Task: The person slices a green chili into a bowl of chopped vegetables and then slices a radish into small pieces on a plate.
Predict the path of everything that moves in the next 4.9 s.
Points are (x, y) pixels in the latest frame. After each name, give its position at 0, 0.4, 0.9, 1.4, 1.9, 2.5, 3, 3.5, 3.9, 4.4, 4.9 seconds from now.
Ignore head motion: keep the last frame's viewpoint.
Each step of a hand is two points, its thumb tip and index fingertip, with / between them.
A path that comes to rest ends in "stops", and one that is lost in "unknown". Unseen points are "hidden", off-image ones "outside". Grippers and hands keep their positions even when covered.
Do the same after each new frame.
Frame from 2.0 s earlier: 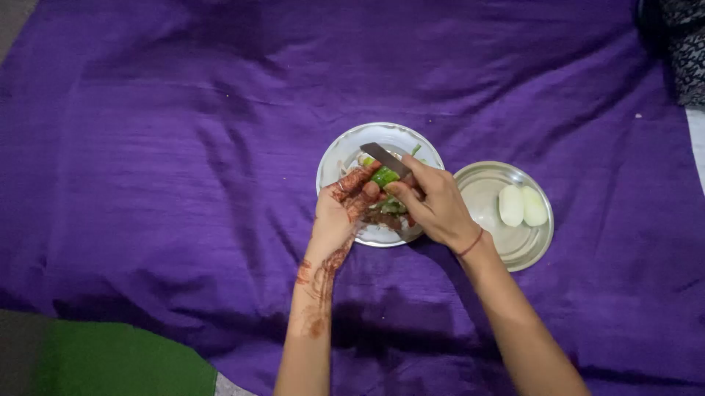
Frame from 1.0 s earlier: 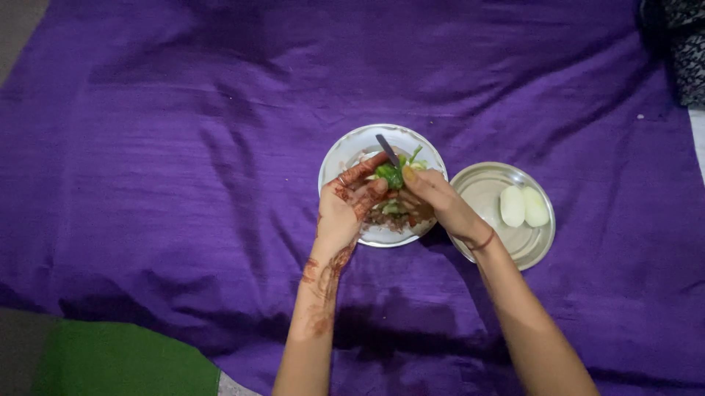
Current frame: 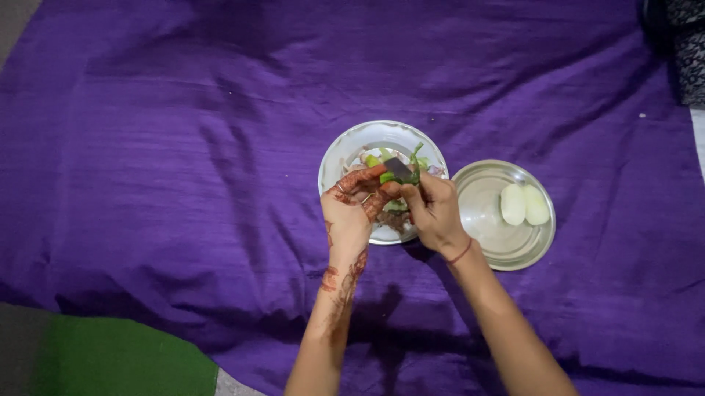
kitchen knife with pink handle: (405, 175) (407, 165) (399, 181) (398, 162) (404, 165) (402, 171) (388, 177) (392, 161) (394, 176) (383, 177) (396, 174)
small green gourd piece with white flesh: (392, 177) (395, 180) (396, 186) (378, 173) (394, 183) (394, 183) (387, 181) (385, 182) (388, 192) stops
left hand: (392, 189)/(385, 169) (390, 193)/(384, 178) (390, 197)/(377, 180) (374, 184)/(375, 159) (387, 195)/(389, 171) (387, 192)/(387, 173) (378, 185)/(371, 165) (381, 194)/(375, 163) (386, 203)/(375, 164) (383, 188)/(382, 165) (382, 199)/(381, 175)
right hand: (403, 183)/(396, 184) (400, 191)/(408, 198) (402, 190)/(393, 203) (400, 180)/(393, 192) (385, 200)/(386, 171) (390, 196)/(385, 170) (390, 185)/(384, 192) (387, 195)/(414, 200) (398, 192)/(409, 211) (400, 183)/(379, 201) (391, 196)/(390, 169)

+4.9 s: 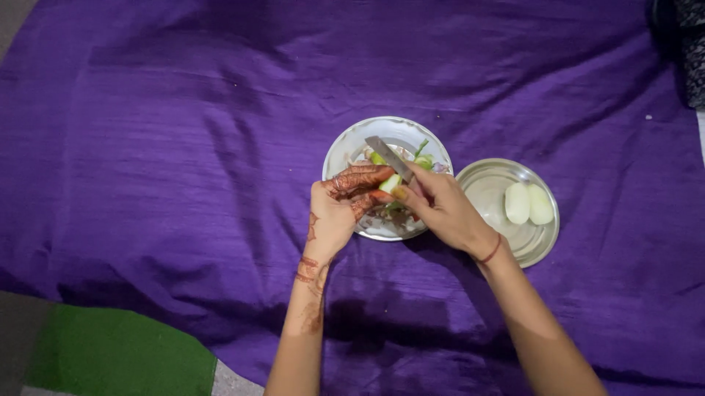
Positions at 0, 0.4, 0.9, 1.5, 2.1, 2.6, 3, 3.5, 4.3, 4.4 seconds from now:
kitchen knife with pink handle: (401, 168) (401, 184) (405, 157) (401, 166) (390, 181) (399, 165) (404, 169) (399, 179) (398, 173) (399, 173)
small green gourd piece with white flesh: (390, 184) (394, 187) (373, 166) (392, 182) (396, 180) (384, 180) (392, 183) stops
left hand: (386, 193)/(386, 169) (387, 195)/(388, 176) (371, 178)/(366, 153) (387, 194)/(385, 170) (390, 191)/(389, 166) (384, 191)/(382, 162) (388, 195)/(387, 170) (386, 195)/(386, 176) (390, 193)/(380, 168) (390, 192)/(377, 168)
right hand: (396, 191)/(395, 163) (401, 193)/(394, 200) (419, 148)/(425, 180) (399, 187)/(396, 156) (396, 185)/(394, 200) (398, 184)/(415, 199) (399, 187)/(419, 203) (402, 185)/(410, 191) (401, 187)/(397, 176) (399, 188)/(394, 161)

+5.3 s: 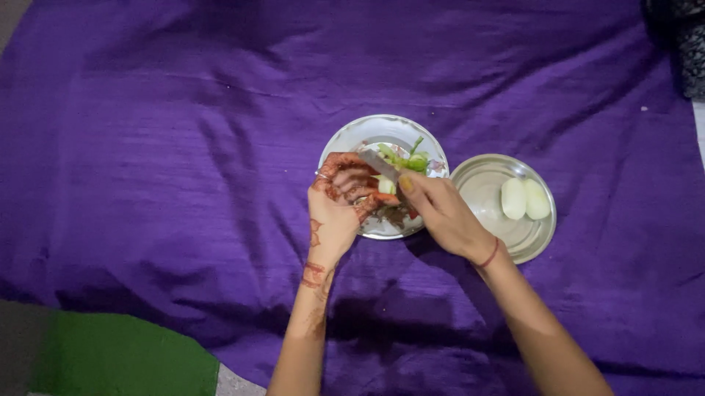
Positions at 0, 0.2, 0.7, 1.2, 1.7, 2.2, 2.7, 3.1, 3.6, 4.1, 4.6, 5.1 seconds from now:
kitchen knife with pink handle: (392, 174) (388, 188) (400, 161) (470, 160) (488, 156) (397, 152) (410, 145) (408, 138) (413, 134) (398, 131) (398, 151) (407, 162)
small green gourd piece with white flesh: (387, 184) (390, 180) (345, 160) (404, 186) (464, 212) (528, 241) stops
tapered yellow-green gourd piece: (376, 159) (376, 159) (378, 159) (380, 160) (382, 160) (372, 168) (372, 168) (372, 168) (373, 164) (383, 156) (392, 168) (410, 180)
left hand: (382, 192)/(366, 163) (390, 196)/(368, 162) (356, 174)/(329, 149) (454, 203)/(460, 166) (390, 164)/(388, 155) (349, 169)/(354, 135) (353, 176)/(356, 159) (351, 159)/(363, 145) (356, 160)/(355, 143) (376, 153)/(382, 131) (380, 173)/(383, 155) (388, 180)/(392, 165)
right hand: (403, 179)/(405, 199) (396, 189)/(395, 198) (413, 149)/(430, 173) (455, 174)/(481, 192) (472, 174)/(481, 171) (384, 178)/(403, 149) (409, 160)/(411, 156) (400, 151)/(418, 153) (404, 146)/(417, 159) (391, 151)/(389, 166) (394, 180)/(416, 175) (393, 189)/(407, 180)

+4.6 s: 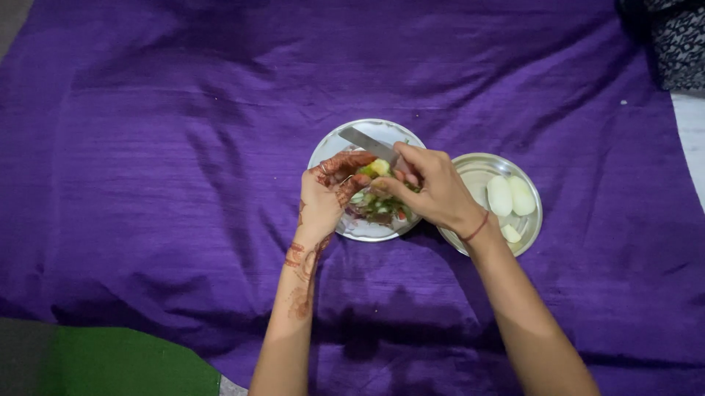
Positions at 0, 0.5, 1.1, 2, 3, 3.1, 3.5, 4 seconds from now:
kitchen knife with pink handle: (383, 152) (393, 162) (386, 165) (383, 169) (392, 161) (393, 165) (383, 174) (381, 176)
tapered yellow-green gourd piece: (376, 168) (392, 179) (366, 167) (384, 177) (374, 172) (375, 175) (385, 168) (382, 174)
left hand: (368, 175)/(370, 156) (375, 181)/(379, 166) (357, 179)/(359, 155) (363, 188)/(367, 172) (367, 186)/(364, 164) (371, 187)/(366, 164) (375, 188)/(370, 170) (375, 190)/(369, 169)
right hand: (380, 181)/(403, 175) (380, 189)/(394, 180) (392, 171)/(401, 209) (387, 186)/(396, 178) (387, 179)/(398, 173) (388, 181)/(398, 171) (389, 179)/(392, 177) (385, 182)/(386, 181)

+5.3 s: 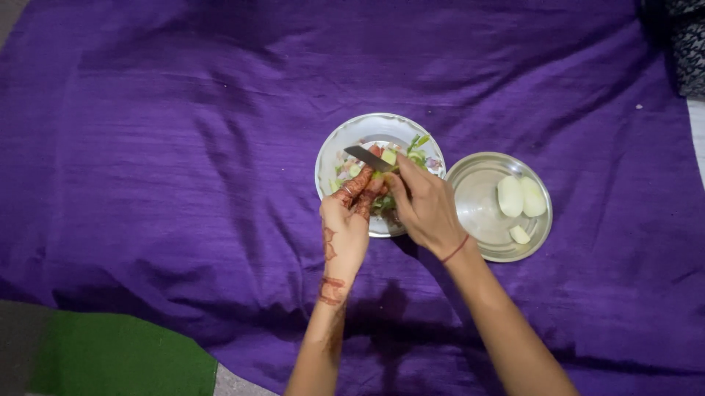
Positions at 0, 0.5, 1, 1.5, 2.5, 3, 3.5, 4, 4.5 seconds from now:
kitchen knife with pink handle: (381, 165) (394, 152) (386, 159) (386, 162) (381, 144) (367, 161) (377, 153) (380, 156) (370, 146)
tapered yellow-green gourd piece: (386, 162) (384, 168) (390, 165) (380, 161) (375, 158) (383, 151) (370, 167) (372, 166) (363, 159)
left hand: (374, 187)/(376, 163) (373, 187)/(374, 153) (376, 191)/(374, 167) (361, 172)/(363, 154) (370, 173)/(355, 146) (370, 176)/(357, 147) (368, 168)/(372, 153) (374, 171)/(369, 155) (366, 165)/(357, 147)
right hand: (390, 173)/(392, 150) (391, 171)/(406, 172) (394, 175)/(401, 165) (393, 165)/(408, 200) (380, 164)/(396, 156) (384, 164)/(388, 169) (395, 170)/(391, 192) (383, 169)/(370, 174) (385, 156)/(370, 181)

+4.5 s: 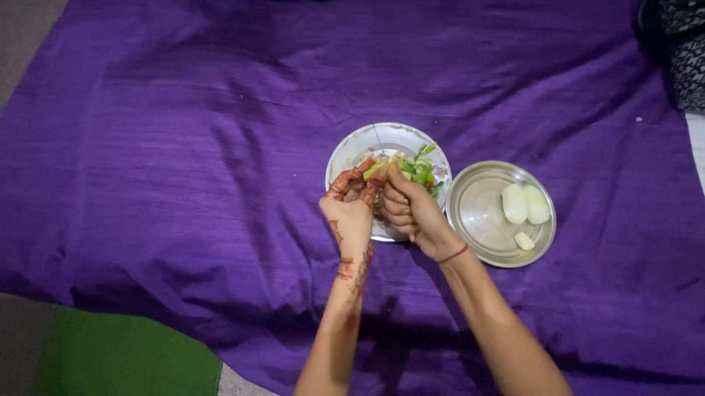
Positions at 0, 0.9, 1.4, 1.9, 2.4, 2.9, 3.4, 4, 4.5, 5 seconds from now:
kitchen knife with pink handle: (384, 157) (403, 153) (402, 159) (390, 164) (393, 167) (387, 177) (394, 176) (395, 186) (402, 178) (395, 183)
tapered yellow-green gourd piece: (377, 169) (377, 158) (391, 167) (401, 167) (396, 176) (370, 175) (385, 187) stops
left hand: (379, 176)/(371, 159) (371, 166)/(371, 152) (378, 177)/(379, 168) (389, 183)/(385, 173) (389, 186)/(382, 159) (372, 182)/(361, 169) (370, 190)/(371, 172) (379, 199)/(379, 174) (369, 193)/(359, 157) (376, 192)/(357, 155)
right hand: (398, 167)/(383, 191) (394, 169)/(402, 175) (399, 172)/(408, 168) (404, 175)/(398, 168) (398, 189)/(383, 189) (396, 186)/(403, 216) (391, 196)/(412, 195) (396, 201)/(397, 189) (415, 170)/(411, 200) (395, 199)/(406, 191)

